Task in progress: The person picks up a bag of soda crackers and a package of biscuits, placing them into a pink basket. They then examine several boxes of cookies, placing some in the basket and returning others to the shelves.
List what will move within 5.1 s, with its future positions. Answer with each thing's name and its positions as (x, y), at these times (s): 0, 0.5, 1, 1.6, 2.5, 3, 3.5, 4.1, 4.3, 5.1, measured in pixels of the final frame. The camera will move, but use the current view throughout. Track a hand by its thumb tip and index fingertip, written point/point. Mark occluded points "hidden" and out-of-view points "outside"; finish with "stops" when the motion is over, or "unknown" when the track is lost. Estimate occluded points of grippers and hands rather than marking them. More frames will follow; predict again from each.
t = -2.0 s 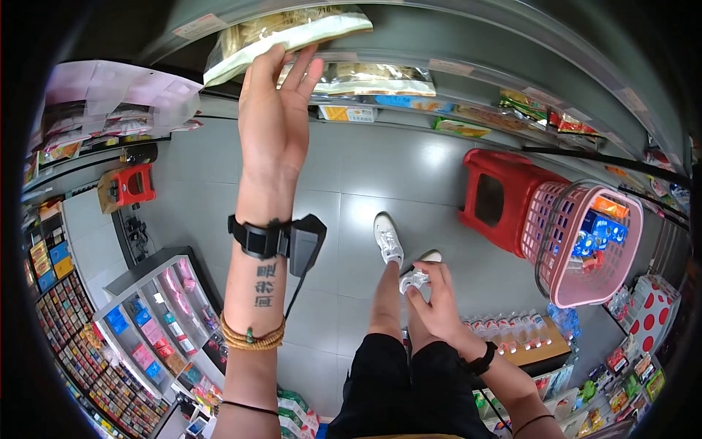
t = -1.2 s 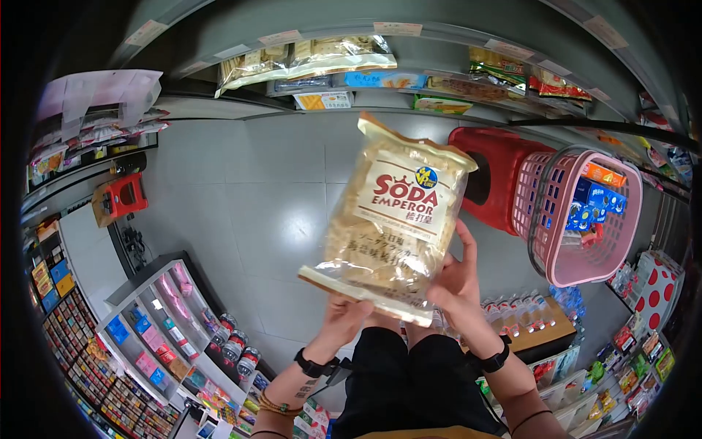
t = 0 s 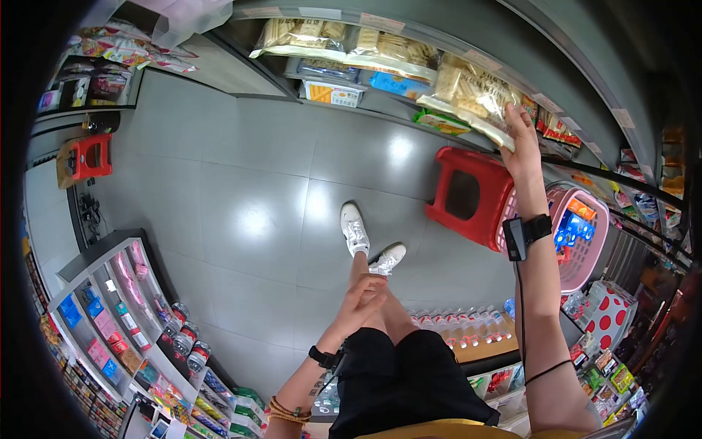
Soda Emperor cracker bag: (474, 97) (475, 77) (477, 91) stops
red cracker packet: (562, 254) (562, 254) (562, 254) (562, 254) (562, 254) (562, 254) (562, 254) (568, 242) (578, 249) (654, 315)
left hand: (382, 297)/(386, 283) (358, 303)/(360, 290) (345, 293)/(347, 286) (301, 322)/(301, 321) (318, 311)/(316, 308) (383, 274)/(376, 271) (406, 327)/(401, 325) (424, 362)/(414, 365) (432, 364)/(425, 358) (631, 355)/(630, 336)
right hand: (511, 107)/(511, 103) (501, 94)/(509, 86) (474, 137)/(476, 128) unknown

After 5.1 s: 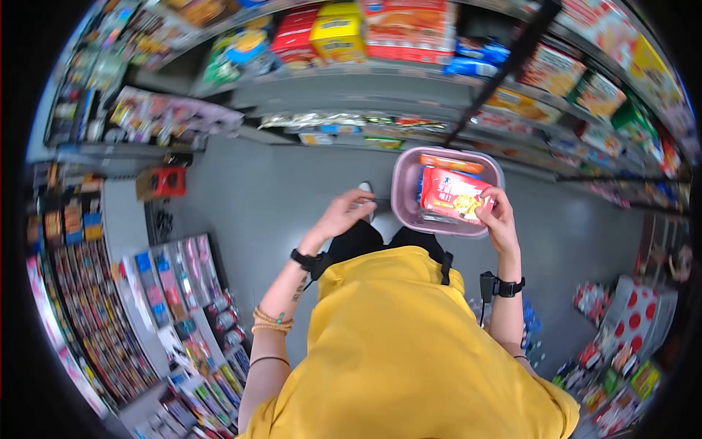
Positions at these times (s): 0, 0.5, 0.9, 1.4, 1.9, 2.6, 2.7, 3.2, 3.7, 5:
red cracker packet: (455, 195) (343, 216) (296, 194) (273, 169) (297, 117) (323, 107) (327, 107) (320, 104) stops
left hand: (371, 207)/(373, 197) (334, 222)/(332, 205) (288, 198)/(293, 186) (269, 177)/(273, 168) (291, 121)/(294, 117) (312, 102)/(309, 100) (312, 102)/(308, 101) (305, 148)/(301, 144) (284, 220)/(284, 220) (316, 269)/(316, 268)
right hand: (476, 210)/(482, 197) (367, 222)/(371, 177) (404, 210)/(407, 201) (410, 248)/(414, 243) (401, 283)/(403, 280) (392, 289)/(394, 289) (392, 289)/(394, 289) (413, 264)/(418, 260) (457, 219)/(463, 214) (459, 217)/(455, 216)

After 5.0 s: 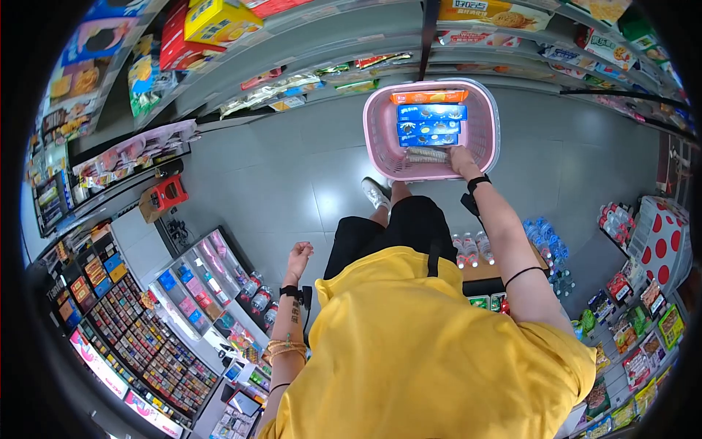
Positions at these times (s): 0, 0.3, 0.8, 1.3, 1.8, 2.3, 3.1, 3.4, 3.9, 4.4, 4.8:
clear snack tray with orange lettering: (427, 159) (427, 159) (427, 159) (424, 157) (403, 156) (401, 167) (272, 271) (238, 279) (242, 284) (282, 277) (308, 284)
clear snack tray with orange lettering: (427, 153) (427, 153) (427, 153) (423, 150) (405, 150) (401, 161) (274, 261) (238, 268) (228, 260) (237, 267) (235, 295)
left hand: (309, 248)/(310, 246) (304, 257)/(305, 255) (316, 284)/(316, 283) (332, 297)/(333, 295) (335, 299)/(336, 297) (332, 285)/(335, 284) (249, 247)/(264, 226) (237, 271)/(233, 240) (238, 286)/(227, 252) (229, 275)/(234, 252) (246, 305)/(227, 272)
right hand: (452, 155)/(449, 154) (447, 160)/(445, 148) (447, 156)/(445, 145) (447, 153)/(444, 147) (424, 152)/(430, 147) (414, 167)/(421, 158) (312, 264)/(316, 248) (274, 280)/(273, 239) (278, 268)/(281, 222) (326, 252)/(325, 228) (369, 241)/(342, 224)

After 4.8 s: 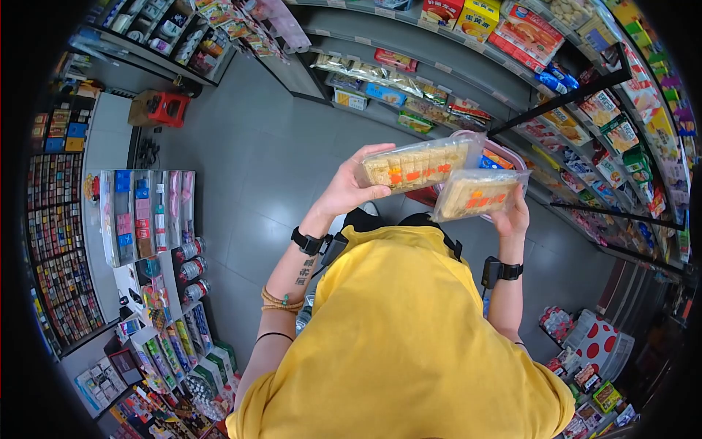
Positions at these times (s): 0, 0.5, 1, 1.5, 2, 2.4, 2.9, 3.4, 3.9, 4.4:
clear snack tray with orange lettering: (478, 195) (457, 199) (451, 195) (453, 203) (452, 212) (451, 215) (458, 197) (436, 181) (421, 185) (417, 197)
clear snack tray with orange lettering: (419, 166) (435, 163) (423, 153) (427, 161) (425, 174) (424, 179) (406, 158) (399, 180) (419, 171) (420, 183)
left hand: (392, 192)/(393, 149) (399, 174)/(406, 148) (392, 150)/(390, 134) (382, 158)/(387, 146) (384, 179)/(390, 160) (385, 187)/(390, 166) (368, 149)/(375, 139) (397, 220)/(383, 145) (396, 205)/(380, 148) (396, 200)/(400, 178)
right hand: (522, 185)/(504, 171) (506, 184)/(488, 165) (499, 186)/(482, 166) (501, 193)/(483, 183) (502, 200)/(487, 184) (505, 205)/(484, 184) (507, 175)/(479, 160) (484, 165)/(469, 152) (461, 174)/(454, 163) (455, 200)/(450, 188)

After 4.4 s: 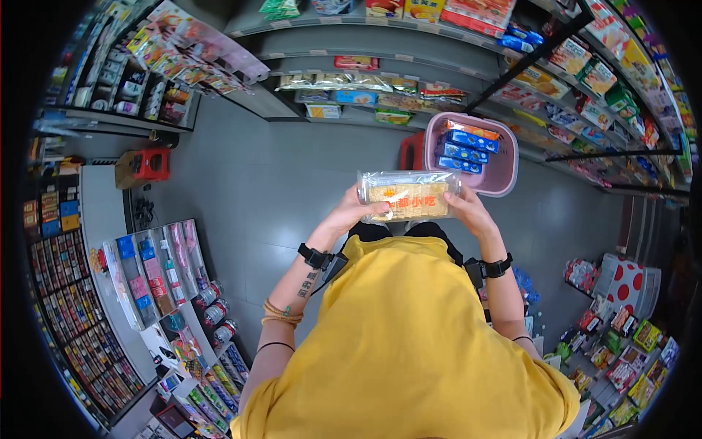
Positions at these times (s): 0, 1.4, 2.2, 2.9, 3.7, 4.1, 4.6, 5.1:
clear snack tray with orange lettering: (408, 199) (437, 80) hidden hidden hidden (443, 74) stops
clear snack tray with orange lettering: (408, 184) (438, 73) hidden hidden hidden hidden hidden hidden
orange and white wafer pack: (474, 131) (474, 131) (474, 131) (474, 131) (465, 131) (469, 125) (473, 143) (364, 232)
left hand: (388, 207)/(388, 183) (428, 70)/(426, 71) (417, 77)/(410, 72) (407, 101)/(403, 96) (366, 260)/(362, 264) (361, 262)/(356, 263) (359, 246)/(355, 243) (340, 251)/(341, 232)
right hand: (447, 192)/(440, 180) (494, 224)/(489, 225) (473, 227)/(471, 228) (489, 173)/(491, 171) (483, 133)/(484, 133) (489, 129)/(492, 128) (505, 159)/(506, 145) (428, 234)/(423, 226)

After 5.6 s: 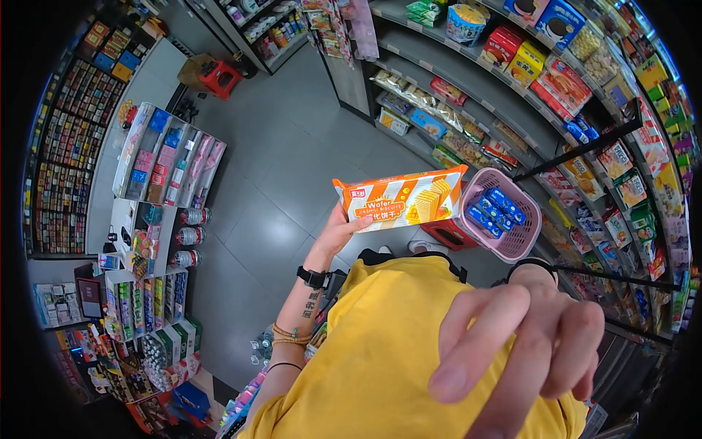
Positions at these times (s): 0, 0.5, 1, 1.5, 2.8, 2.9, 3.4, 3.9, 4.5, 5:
orange and white wafer pack: (400, 201) (401, 209) (407, 225) (438, 243) (464, 285) (464, 288) (461, 281) stops
left hand: (370, 218)/(365, 191) (374, 224)/(371, 203) (377, 232)/(381, 218) (354, 229)/(350, 231) (335, 263)/(333, 258) (334, 265)/(334, 261) (335, 251)/(335, 252) (332, 253)/(330, 254) (337, 250)/(335, 251) (338, 254)/(336, 254)
right hand: (572, 394)/(547, 381) (549, 404)/(551, 398) (448, 236)/(453, 218) (453, 254)/(457, 240) (464, 294)/(475, 291) stops

